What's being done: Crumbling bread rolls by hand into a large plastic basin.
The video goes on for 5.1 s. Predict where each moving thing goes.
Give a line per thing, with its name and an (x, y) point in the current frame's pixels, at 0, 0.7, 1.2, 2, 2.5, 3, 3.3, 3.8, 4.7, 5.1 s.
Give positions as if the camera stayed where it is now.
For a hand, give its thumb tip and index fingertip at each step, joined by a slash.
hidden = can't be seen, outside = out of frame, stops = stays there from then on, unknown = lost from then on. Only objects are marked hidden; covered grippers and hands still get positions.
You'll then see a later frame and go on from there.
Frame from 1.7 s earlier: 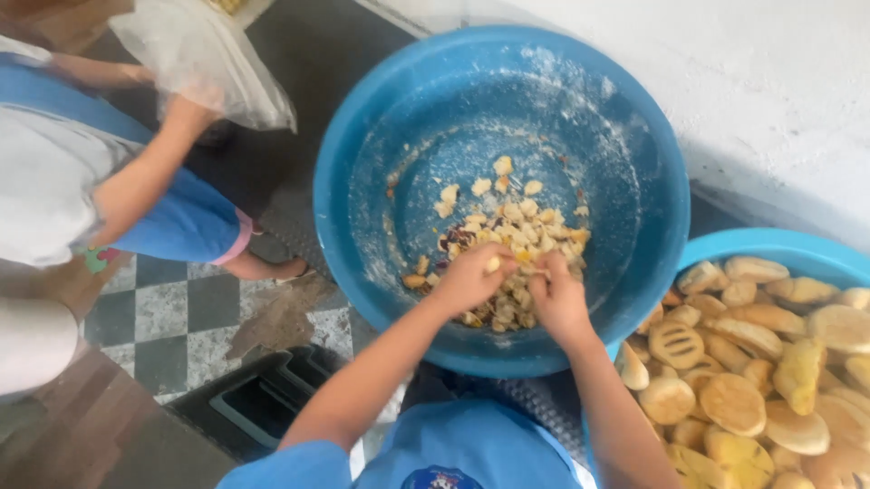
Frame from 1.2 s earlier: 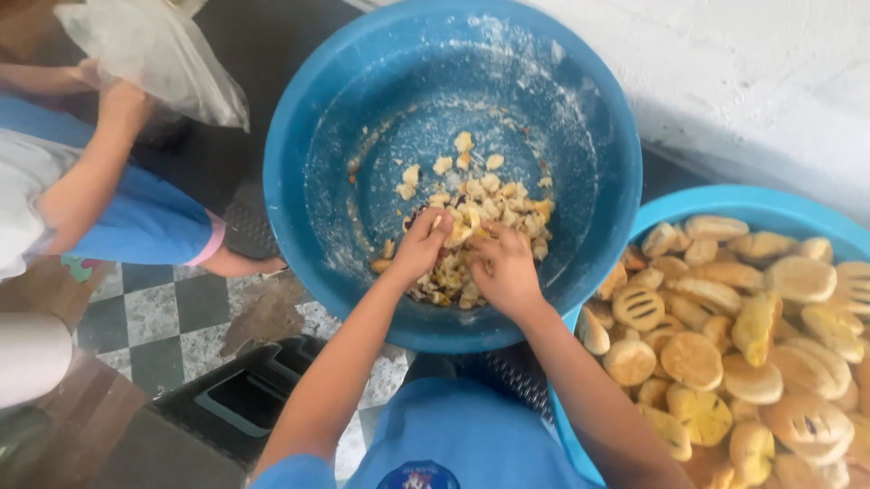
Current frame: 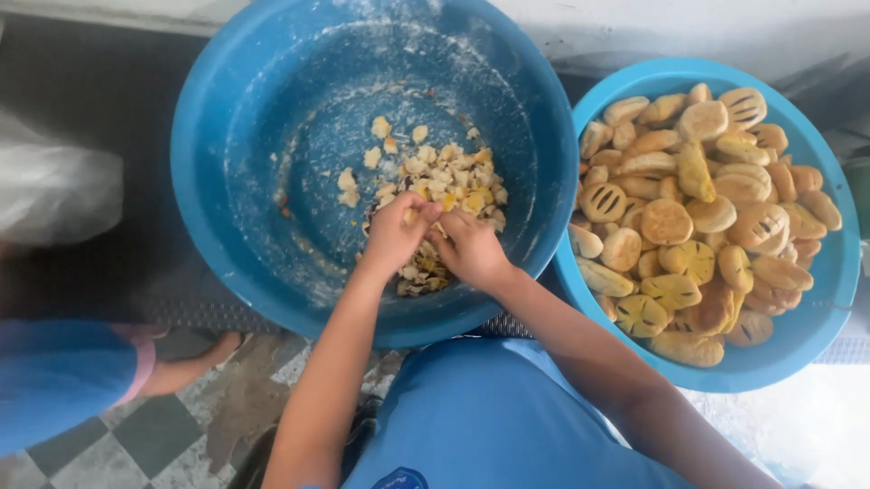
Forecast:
small yellow-filled bread piece: (427, 217) (425, 193) (446, 210) (457, 207) (439, 206) (462, 210) (443, 210) hidden hidden hidden
oblong yellow-filled bread roll: hidden hidden hidden hidden hidden hidden hidden hidden (537, 163) (485, 232)
left hand: (447, 207)/(433, 210) (423, 197)/(418, 180) (443, 202)/(444, 202) (451, 208)/(449, 196) (436, 207)/(437, 191) (450, 214)/(460, 205) (453, 202)/(452, 207) (433, 211)/(432, 204) (517, 213)/(495, 147) (513, 256)/(484, 247)
right hand: (434, 232)/(436, 226) (436, 218)/(443, 178) (457, 208)/(449, 198) (460, 213)/(450, 200) (447, 214)/(437, 190) (483, 204)/(461, 201) (448, 220)/(448, 208) (469, 216)/(453, 215) (541, 164)/(556, 143) (480, 194)/(494, 220)

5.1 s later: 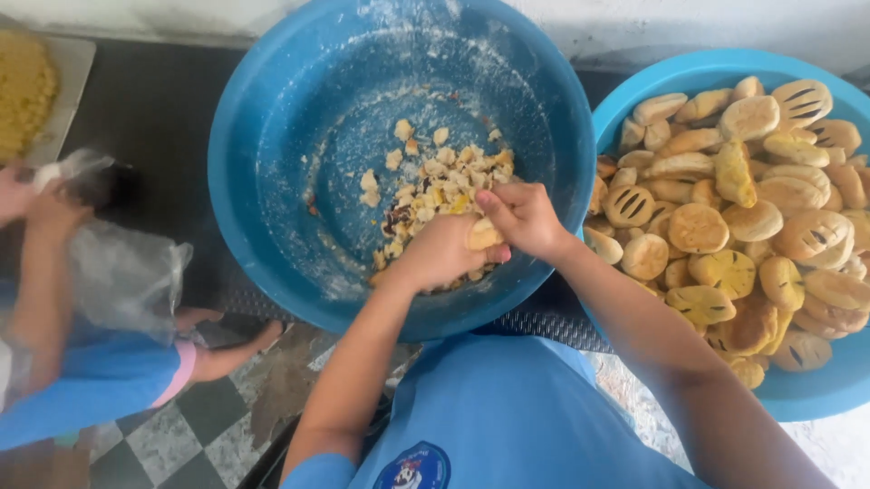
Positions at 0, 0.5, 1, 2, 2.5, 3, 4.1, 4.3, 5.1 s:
oblong yellow-filled bread roll: (485, 232) (442, 194) (441, 195) (424, 199) (429, 200) (413, 208) (432, 211) (438, 215) (439, 227)
left hand: (510, 257)/(484, 246) (478, 202)/(446, 153) (470, 196)/(466, 192) (450, 211)/(433, 171) (449, 219)/(440, 194) (442, 222)/(434, 204) (456, 221)/(446, 213) (460, 227)/(441, 206) (413, 185)/(438, 219)
right hand: (481, 194)/(497, 220) (458, 181)/(463, 172) (473, 194)/(482, 222) (459, 190)/(458, 176) (455, 205)/(459, 223) (454, 183)/(458, 176) (459, 205)/(450, 204) (482, 207)/(457, 190) (440, 217)/(454, 224)

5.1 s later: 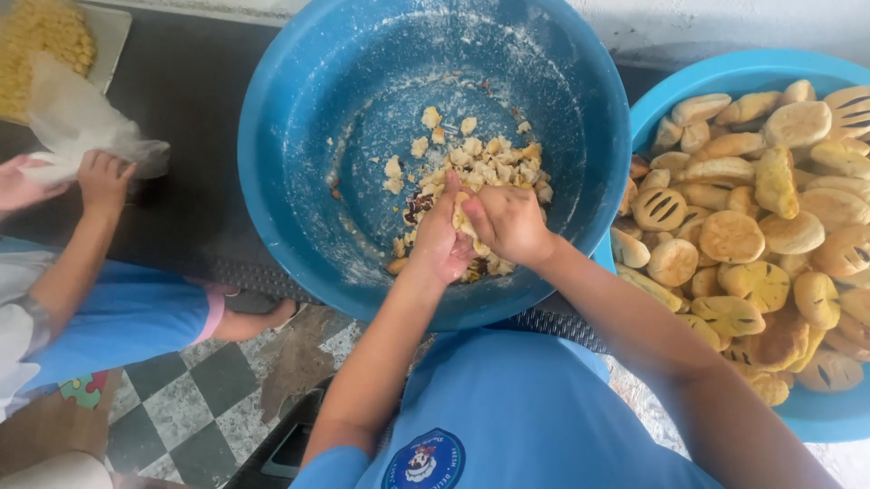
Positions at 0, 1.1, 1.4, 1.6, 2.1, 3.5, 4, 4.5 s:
round dark-filled bread roll: (659, 209) (659, 209) (659, 209) (659, 209) (659, 209) (659, 209) (662, 190) (545, 187)
left hand: (443, 174)/(467, 210) (463, 209)/(465, 191) (467, 229)/(468, 204) (466, 221)/(476, 212) (480, 207)/(473, 205) (452, 237)/(469, 216) (446, 229)/(445, 204) (529, 215)/(521, 171)
right hand: (468, 208)/(481, 216) (498, 210)/(475, 196) (473, 225)/(488, 226) (492, 207)/(482, 223) (483, 214)/(473, 210) (537, 210)/(512, 178) (636, 225)/(664, 181) (558, 150)/(523, 165)

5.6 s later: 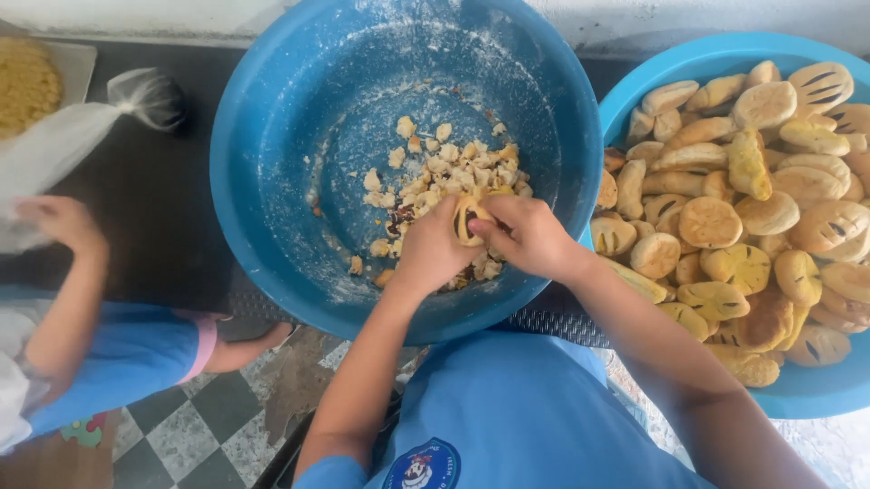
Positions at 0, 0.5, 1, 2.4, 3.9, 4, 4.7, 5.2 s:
round dark-filled bread roll: (472, 220) (441, 213) (447, 188) (427, 202) (447, 186) (434, 177) (445, 189) (439, 181)
left hand: (497, 249)/(467, 211) (453, 236)/(439, 200) (443, 196)/(436, 191) (440, 206)/(439, 178) (457, 189)/(448, 172) (439, 176)/(440, 161) (456, 192)/(451, 177) (443, 185)/(439, 167)
right hand: (473, 224)/(477, 213) (480, 203)/(468, 186) (448, 154)/(453, 194) (453, 204)/(470, 186) (475, 170)/(466, 168) (480, 155)/(471, 152) (462, 170)/(453, 166) (448, 184)/(440, 173)

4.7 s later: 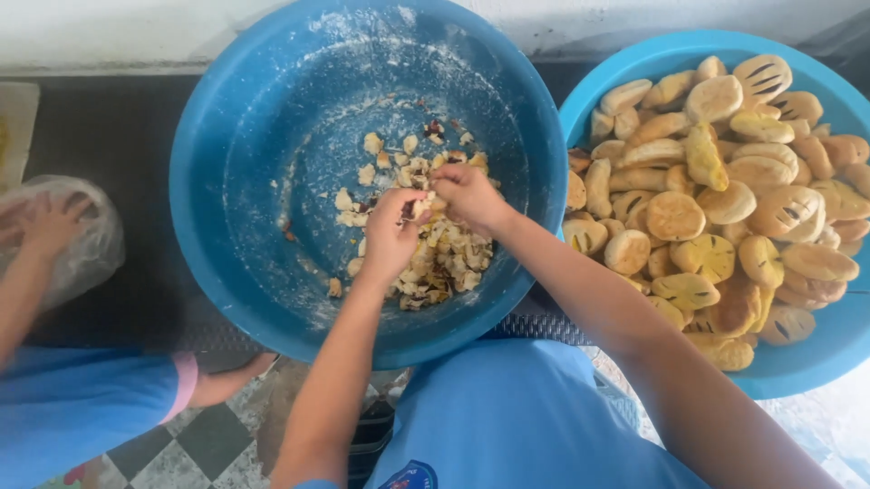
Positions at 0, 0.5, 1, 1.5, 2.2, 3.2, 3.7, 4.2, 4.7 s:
round dark-filled bread roll: (420, 206) (414, 200) (397, 194) (417, 203) (422, 203) hidden hidden hidden hidden
slotted dark-filled bread roll: (574, 190) (574, 190) (574, 190) (574, 190) (574, 190) (574, 190) (596, 169) (471, 213) (449, 218)
left hand: (431, 208)/(425, 194) (418, 202)/(412, 184) (404, 193)/(398, 180) (408, 198)/(414, 200) (434, 209)/(426, 194) (401, 218)/(394, 182) (424, 209)/(424, 196) (485, 239)/(463, 188) (462, 262)/(469, 229)
right hand: (436, 185)/(427, 181) (422, 201)/(414, 192) (439, 197)/(409, 175) (417, 216)/(414, 197) (436, 199)/(429, 190) (593, 140)/(592, 123) (614, 162)/(611, 157) (458, 195)/(480, 193) (450, 188)/(472, 204)

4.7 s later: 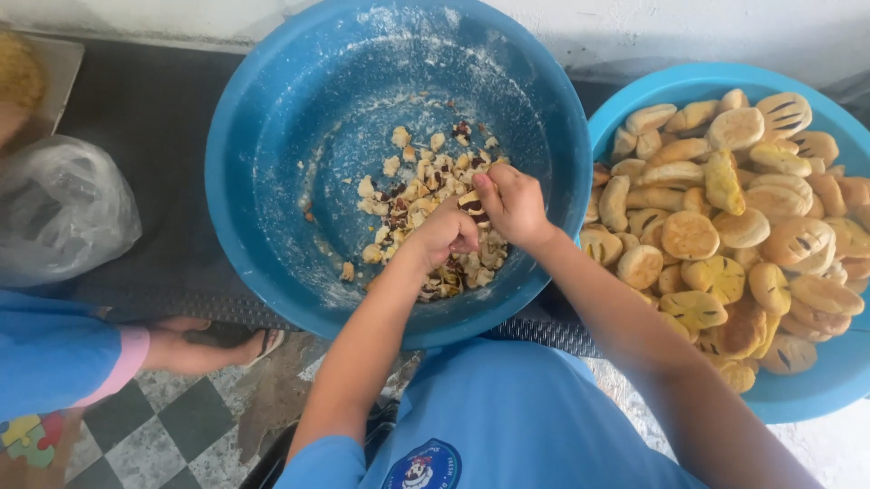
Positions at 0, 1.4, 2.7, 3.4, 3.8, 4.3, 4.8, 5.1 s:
slotted dark-filled bread roll: (474, 205) (466, 189) (460, 185) (465, 197) (472, 185) (471, 186) (474, 172) (460, 170)
left hand: (480, 251)/(490, 221) (498, 207)/(480, 152) (457, 166)/(451, 172) (456, 170)/(468, 172) (473, 174)/(472, 155) (477, 198)/(469, 168) (475, 180)/(477, 161) (454, 178)/(455, 150)
right hand: (478, 177)/(496, 196) (486, 152)/(475, 175) (466, 198)/(467, 171) (477, 199)/(460, 192) (486, 183)/(466, 168) (470, 189)/(465, 164) (491, 148)/(481, 151) (481, 190)/(471, 172)

